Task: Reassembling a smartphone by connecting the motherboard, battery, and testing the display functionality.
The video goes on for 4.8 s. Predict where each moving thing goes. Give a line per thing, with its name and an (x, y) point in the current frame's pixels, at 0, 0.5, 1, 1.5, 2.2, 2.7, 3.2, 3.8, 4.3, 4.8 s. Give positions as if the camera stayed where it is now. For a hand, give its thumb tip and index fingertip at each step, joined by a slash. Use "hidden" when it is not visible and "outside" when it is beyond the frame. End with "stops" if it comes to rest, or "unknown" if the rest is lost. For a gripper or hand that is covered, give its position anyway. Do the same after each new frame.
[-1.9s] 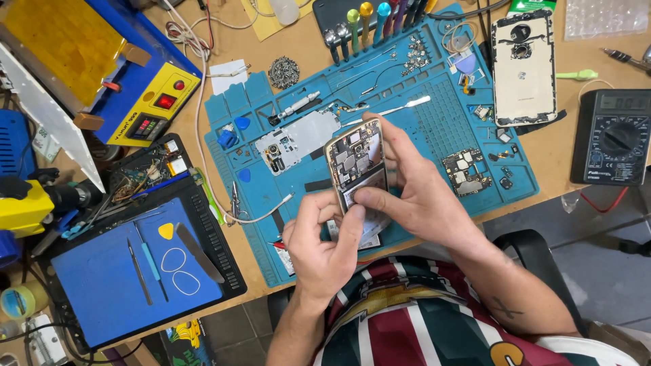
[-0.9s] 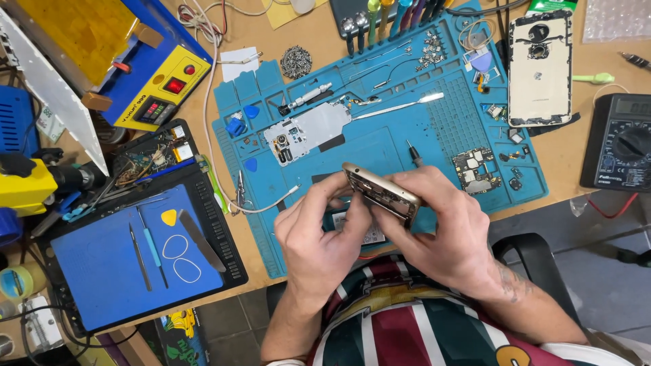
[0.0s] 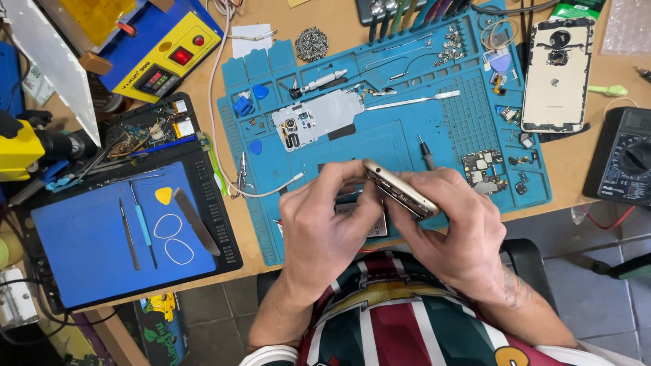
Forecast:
opened gold smartphone with exposed motherboard and battery: (400, 191) (408, 201) (400, 195) (405, 175) (362, 147) (350, 167) (358, 154) stops
red multimeter probe: (287, 225) (287, 225) (287, 225) (287, 225) (287, 225) (300, 230) (317, 236) (278, 226) (301, 204) (303, 198)
black and grey multimeter probe: (427, 156) (427, 156) (427, 156) (427, 156) (427, 156) (427, 156) (427, 156) (469, 169) (362, 184) (354, 180)
left hand: (372, 179)/(365, 169) (375, 184)/(377, 175) (361, 185)/(377, 172) (373, 182)/(369, 177) (287, 189)/(277, 182) (304, 216)/(298, 213) (312, 238)/(311, 230) (292, 220)/(297, 232) (329, 215)/(333, 209) (327, 201)/(330, 202)
right hand: (392, 196)/(412, 183) (394, 199)/(419, 192) (394, 194)/(413, 187) (401, 184)/(419, 103) (352, 142)/(327, 120) (345, 161)/(332, 141) (488, 184)/(485, 168) (466, 197)/(463, 180) (357, 205)/(360, 196) (355, 195)/(357, 195)

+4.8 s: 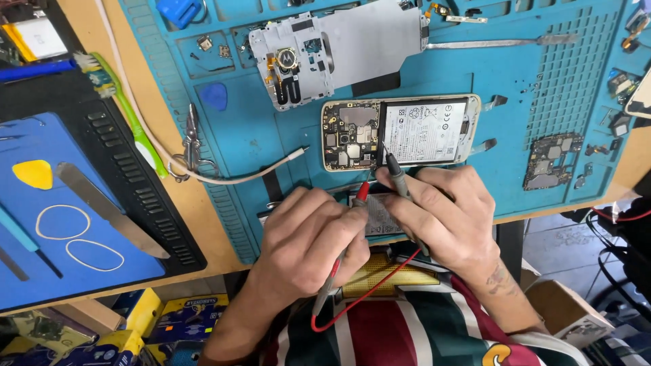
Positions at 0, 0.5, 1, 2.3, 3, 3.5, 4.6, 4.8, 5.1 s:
red multimeter probe: (342, 247) (343, 250) (338, 252) (334, 249) (398, 262) (374, 256) (366, 254) (367, 256) (363, 252)
black and grey multimeter probe: (403, 191) (402, 196) (429, 234) (400, 265) (484, 287) (490, 292) (477, 289) stops
left hand: (355, 215)/(359, 216) (353, 209)/(360, 216) (352, 210)/(357, 217) (355, 210)/(358, 220) (373, 212)/(367, 221) (358, 215)/(356, 219) stops
right hand: (386, 195)/(392, 199) (391, 206)/(392, 199) (414, 236)/(413, 214) (395, 253)/(387, 222) (408, 257)/(392, 226) (408, 257)/(393, 227) (403, 253)/(392, 227) stops

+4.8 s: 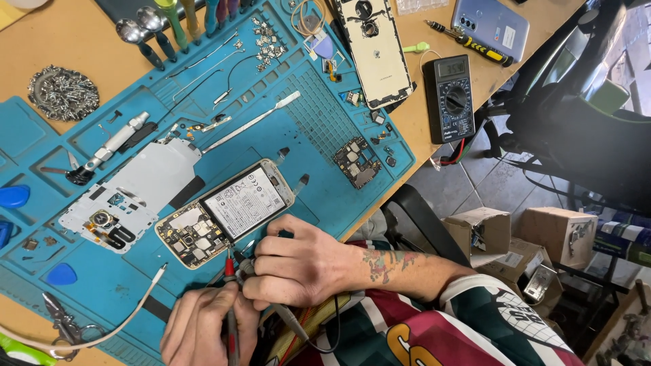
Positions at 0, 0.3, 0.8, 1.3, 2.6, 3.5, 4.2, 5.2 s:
opened gold smartphone with exposed motherboard and battery: (225, 213) (225, 213) (225, 213) (225, 213) (235, 220) (211, 246) (215, 258) (209, 257)
red multimeter probe: (232, 321) (231, 320) (209, 359) (169, 345) (107, 348) (107, 348) (107, 348) hidden
black and grey multimeter probe: (276, 304) (275, 304) (333, 277) (323, 206) (326, 188) stops
left hand: (235, 285)/(237, 291) (236, 285)/(239, 290) (215, 320)/(210, 322) (147, 354)/(159, 325) (188, 307)/(197, 290) (194, 299)/(188, 294) (179, 304)/(180, 326) (176, 298)/(176, 331)
right hand: (252, 302)/(254, 283) (252, 301)/(254, 283) (316, 265)/(309, 254) (337, 198)/(323, 186) (263, 227)/(272, 201) (255, 247)/(269, 225) (259, 252)/(272, 229) (254, 252)/(267, 231)

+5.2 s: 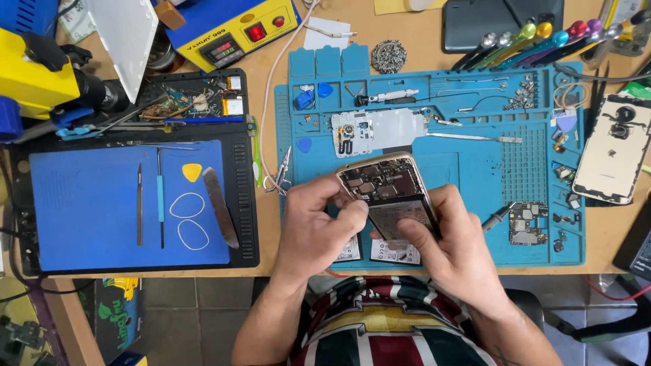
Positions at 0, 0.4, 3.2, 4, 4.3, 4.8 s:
opened gold smartphone with exposed motherboard and battery: (390, 198) (389, 195) (397, 154) (390, 151) (385, 155) (378, 156)
left hand: (360, 204)/(345, 222) (359, 199)/(354, 213) (418, 162)/(414, 132) (386, 156)/(386, 105) (379, 160)/(380, 109) (383, 164)/(368, 109)
right hand: (407, 222)/(423, 217) (403, 216)/(406, 206) (494, 210)/(475, 193) (468, 231)/(434, 223) (467, 215)/(448, 217) (446, 229)/(452, 240)

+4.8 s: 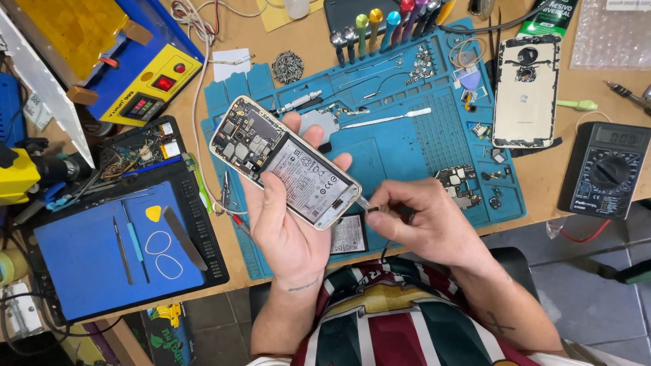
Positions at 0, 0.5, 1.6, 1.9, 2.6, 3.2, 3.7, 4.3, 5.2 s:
opened gold smartphone with exposed motherboard and battery: (286, 164) (290, 164) (284, 185) (273, 191) (260, 195) (269, 204) (286, 212) (338, 180) (383, 167)
left hand: (268, 175)/(254, 127) (272, 175)/(259, 124) (243, 207)/(280, 145) (224, 209)/(274, 151) (211, 220)/(251, 155) (202, 228)/(248, 160) (214, 234)/(302, 175) (349, 228)/(353, 211) (317, 211)/(312, 204)
right hand: (368, 215)/(376, 224) (375, 220)/(388, 229) (351, 256)/(349, 236) (346, 257)/(350, 253) (348, 259)/(359, 260) (373, 232)/(380, 237) (350, 256)/(358, 211) (367, 195)/(376, 210) (384, 175)/(378, 169)

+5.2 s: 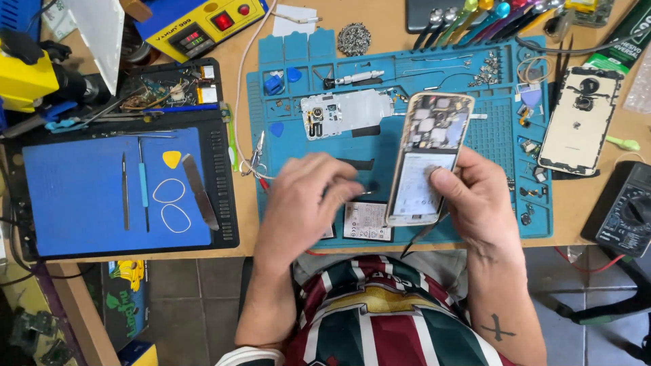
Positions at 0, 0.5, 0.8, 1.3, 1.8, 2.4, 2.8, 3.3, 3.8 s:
opened gold smartphone with exposed motherboard and battery: (428, 160) (434, 125) (414, 115) (403, 110) (415, 108) (429, 117) (398, 151) (401, 153) (404, 159)
white USB charging cable: (237, 112) (243, 94) (226, 99) (182, 105) (183, 111) (235, 115) (231, 126) (246, 127) (252, 129)
left hand: (365, 186)/(355, 179) (323, 170)/(321, 169) (350, 184)/(352, 174) (325, 164)/(324, 158) (314, 164)/(316, 169) (340, 193)/(322, 168) (288, 178)/(283, 185) (298, 174)/(294, 175) (309, 175)/(303, 175)
right hand: (433, 166)/(424, 160) (426, 145)/(432, 117) (405, 134)/(407, 109) (390, 133)/(398, 101) (378, 144)/(416, 94) (407, 154)/(449, 100) (407, 188)/(406, 156) (416, 183)/(408, 161) (466, 221)/(442, 187)

